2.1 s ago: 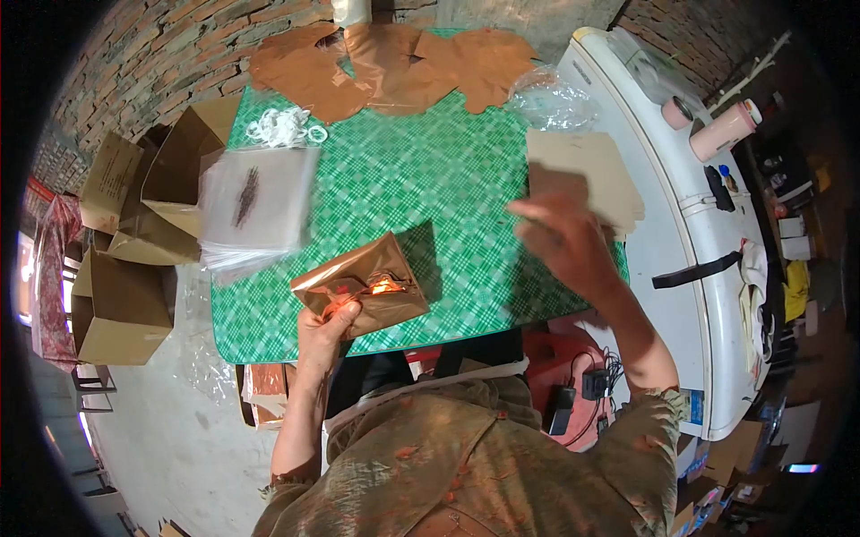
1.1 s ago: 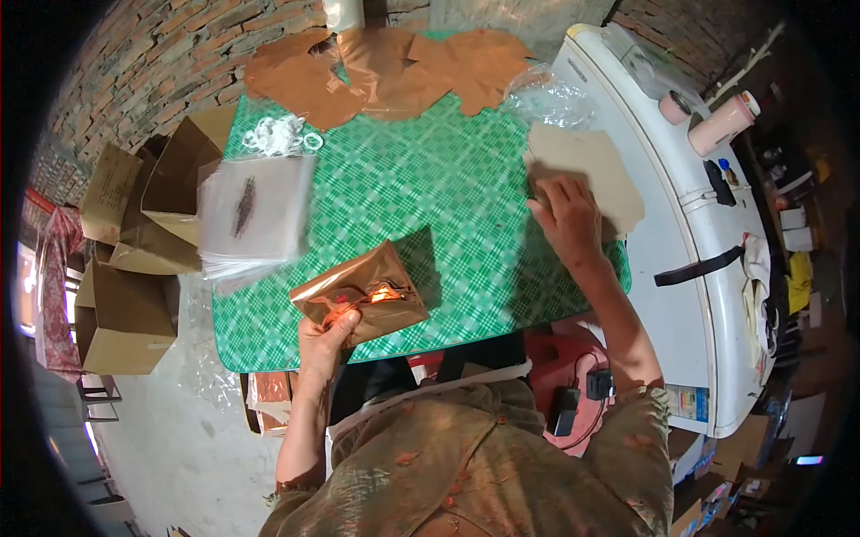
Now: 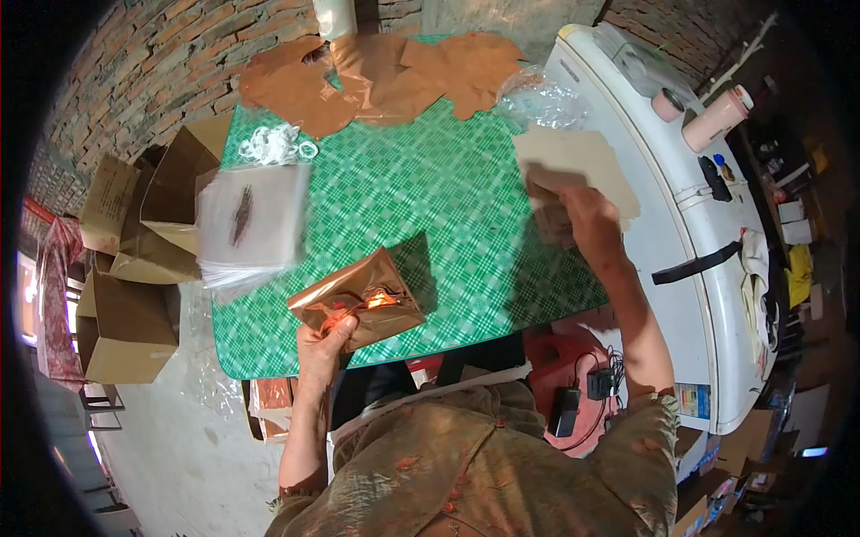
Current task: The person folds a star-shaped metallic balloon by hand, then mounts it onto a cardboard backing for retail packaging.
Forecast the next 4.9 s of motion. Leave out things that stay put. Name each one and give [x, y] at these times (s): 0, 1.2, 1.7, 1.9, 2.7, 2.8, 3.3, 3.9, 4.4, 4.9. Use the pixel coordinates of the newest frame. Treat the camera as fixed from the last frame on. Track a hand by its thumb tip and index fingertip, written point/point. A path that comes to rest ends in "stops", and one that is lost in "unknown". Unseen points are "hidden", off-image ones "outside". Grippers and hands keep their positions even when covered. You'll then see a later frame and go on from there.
folded copper foil balloon: [361, 301] [281, 313] [282, 310] [294, 298] [423, 247] [420, 252] [408, 262] [396, 253] [405, 260] [404, 274]
beige cardboard backing card: [574, 176] [406, 260] [406, 260] [406, 260] [406, 260] [406, 260] [406, 260] [397, 257] [403, 261] [402, 271]
small white ribbon coil: [308, 150] [308, 150] [359, 192] [399, 242] hidden hidden hidden hidden hidden hidden
left hand: [351, 322]/[350, 307] [275, 332]/[269, 312] [277, 330]/[270, 310] [285, 315]/[282, 301] [395, 255]/[403, 235] [395, 259]/[403, 239] [341, 259]/[360, 235] [355, 255]/[347, 221] [353, 282]/[331, 239] [352, 286]/[337, 246]
right hand: [566, 204]/[563, 189] [314, 148]/[323, 145] [372, 181]/[377, 178] [411, 229]/[416, 223] [444, 199]/[438, 212] [441, 210]/[439, 212] [440, 234]/[445, 217] [441, 225]/[447, 208] [449, 237]/[454, 224] [445, 244]/[449, 225]

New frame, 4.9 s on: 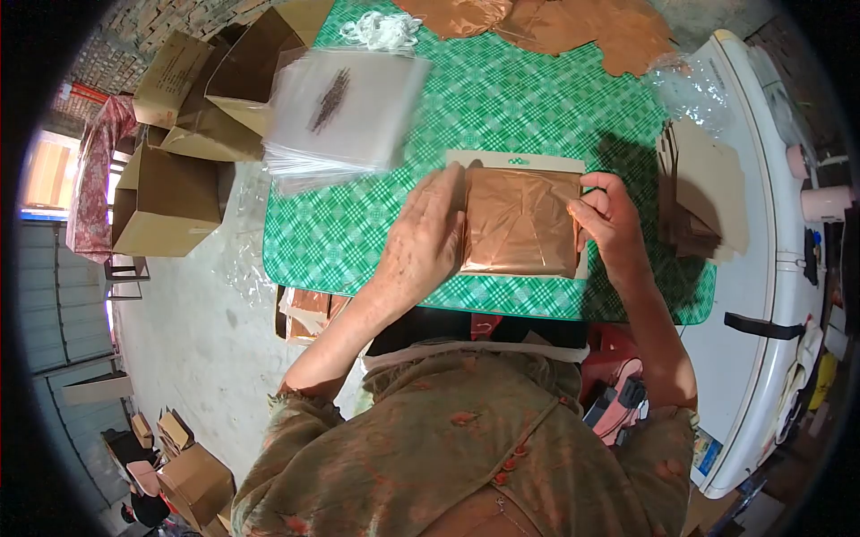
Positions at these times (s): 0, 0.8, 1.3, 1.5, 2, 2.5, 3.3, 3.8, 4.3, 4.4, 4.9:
folded copper foil balloon: [521, 222] [518, 221] [517, 220] [518, 219] [515, 221] [516, 223] [505, 287] [510, 282] [516, 289] [518, 288] [524, 285]
beige cardboard backing card: [516, 215] [514, 213] [514, 213] [514, 213] [514, 213] [514, 217] [506, 283] [509, 278] [514, 285] [515, 282] [520, 277]
left hand: [457, 216]/[453, 163] [532, 254]/[536, 188] [531, 253]/[535, 189] [529, 254]/[535, 191] [517, 237]/[533, 190] [519, 237]/[533, 191] [508, 305]/[524, 257] unknown
right hand: [574, 204]/[581, 183] [563, 204]/[570, 186] [573, 202]/[578, 187] [561, 216]/[579, 186] [515, 253]/[546, 190] [564, 249]/[583, 204] [514, 360]/[512, 351] [517, 305]/[482, 297] [523, 310]/[488, 313] [525, 310]/[489, 315] [526, 311]/[509, 308]

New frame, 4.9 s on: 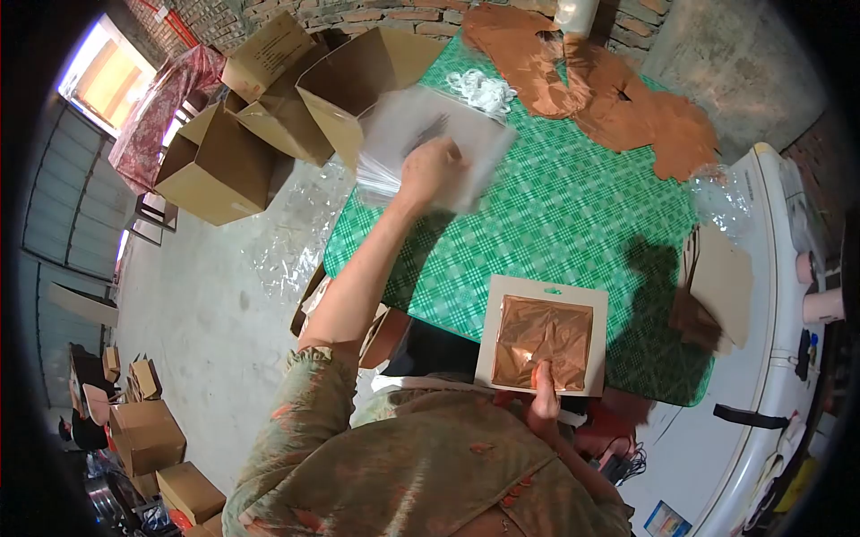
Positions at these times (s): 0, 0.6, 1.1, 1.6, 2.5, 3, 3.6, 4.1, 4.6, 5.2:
folded copper foil balloon: [544, 345] [588, 358] [612, 382] [610, 367] [561, 376] [555, 374] [553, 361] [549, 352] [527, 349] [508, 357]
beige cardboard backing card: [543, 337] [591, 351] [616, 377] [613, 362] [564, 367] [555, 367] [554, 356] [551, 343] [527, 344] [509, 351]
clear plastic bag with printed warning: [438, 152] [514, 196] [538, 259] [534, 262] [538, 267] [537, 272] [538, 281] [543, 280] [524, 300] [511, 326]
left hand: [465, 163]/[452, 156] [511, 241]/[511, 234] [529, 317]/[532, 300] [528, 322]/[529, 301] [540, 303]/[531, 294] [531, 322]/[522, 315] [531, 323]/[544, 309] [534, 336]/[540, 323] [461, 330]/[456, 312] [455, 353]/[461, 346]
right hand: [541, 368]/[526, 363] [585, 381]/[551, 373] [610, 401]/[579, 397] [613, 383]/[579, 382] [566, 401]/[556, 404] [567, 387]/[556, 378] [560, 376]/[540, 379] [549, 366]/[523, 367] [526, 371]/[490, 381] [584, 390]/[564, 382]

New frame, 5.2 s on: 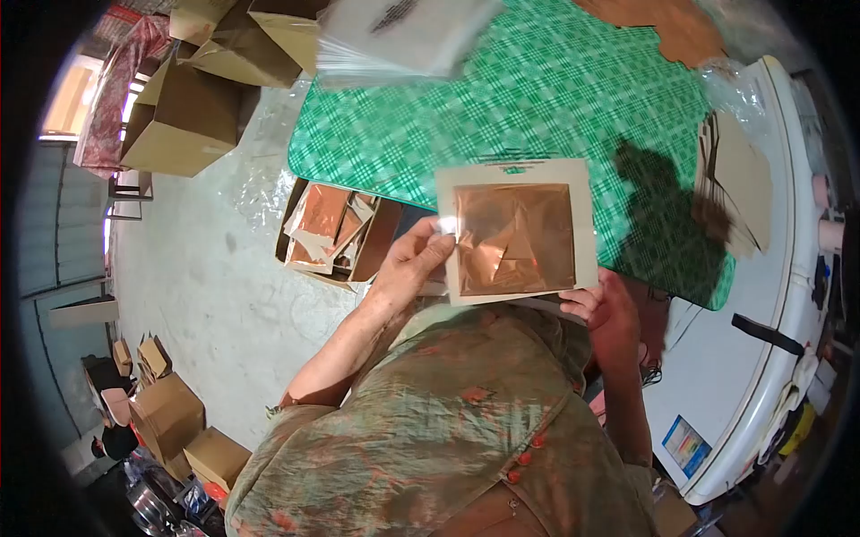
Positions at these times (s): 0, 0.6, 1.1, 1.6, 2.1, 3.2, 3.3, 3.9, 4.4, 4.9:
folded copper foil balloon: [516, 240] [511, 273] [532, 195] [527, 190] [522, 193] [516, 200] [511, 217] [514, 250] [505, 262] [499, 266]
beige cardboard backing card: [516, 232] [517, 264] [538, 187] [532, 183] [527, 187] [525, 205] [520, 220] [517, 257] [508, 265] [502, 266]
clear plastic bag with printed warning: [515, 204] [524, 238] [538, 167] [532, 162] [526, 169] [523, 186] [519, 202] [523, 237] [511, 250] [503, 263]
left hand: [451, 239]/[458, 232] [456, 284]/[466, 238] [469, 216]/[476, 180] [472, 202]/[475, 178] [465, 205]/[467, 181] [455, 223]/[462, 200] [445, 235]/[457, 210] [456, 250]/[471, 230] [438, 299]/[460, 247] [429, 305]/[445, 290]
right hand: [607, 280]/[584, 271] [581, 288]/[573, 290] [689, 129]/[685, 119] [717, 79]/[719, 78] [723, 81]/[725, 77] [634, 238]/[645, 216] [621, 251]/[620, 224] [568, 319]/[567, 287] [577, 304]/[567, 280] [569, 311]/[562, 324]

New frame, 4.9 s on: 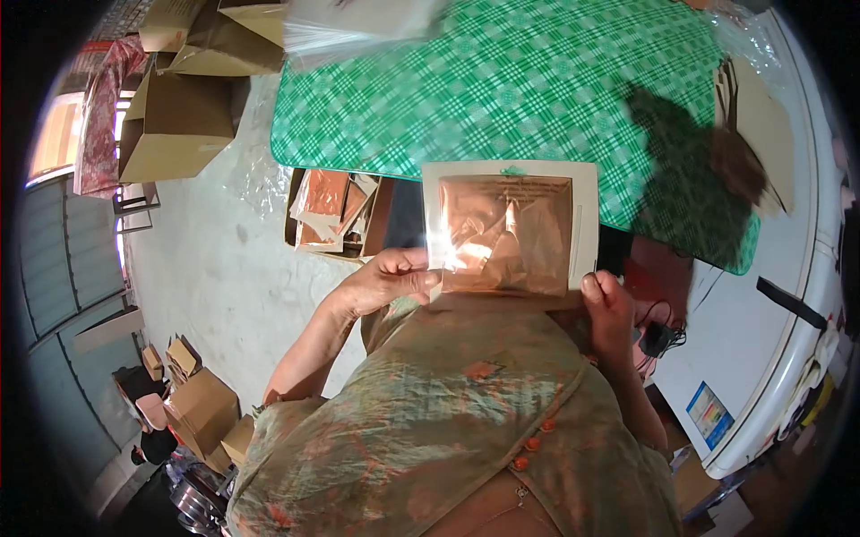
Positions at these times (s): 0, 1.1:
folded copper foil balloon: [505, 235] [525, 170]
beige cardboard backing card: [509, 235] [528, 172]
clear plastic bag with printed warning: [509, 231] [528, 174]
left hand: [434, 283]/[450, 264] [467, 231]/[468, 194]
right hand: [584, 280]/[578, 294] [591, 245]/[584, 238]

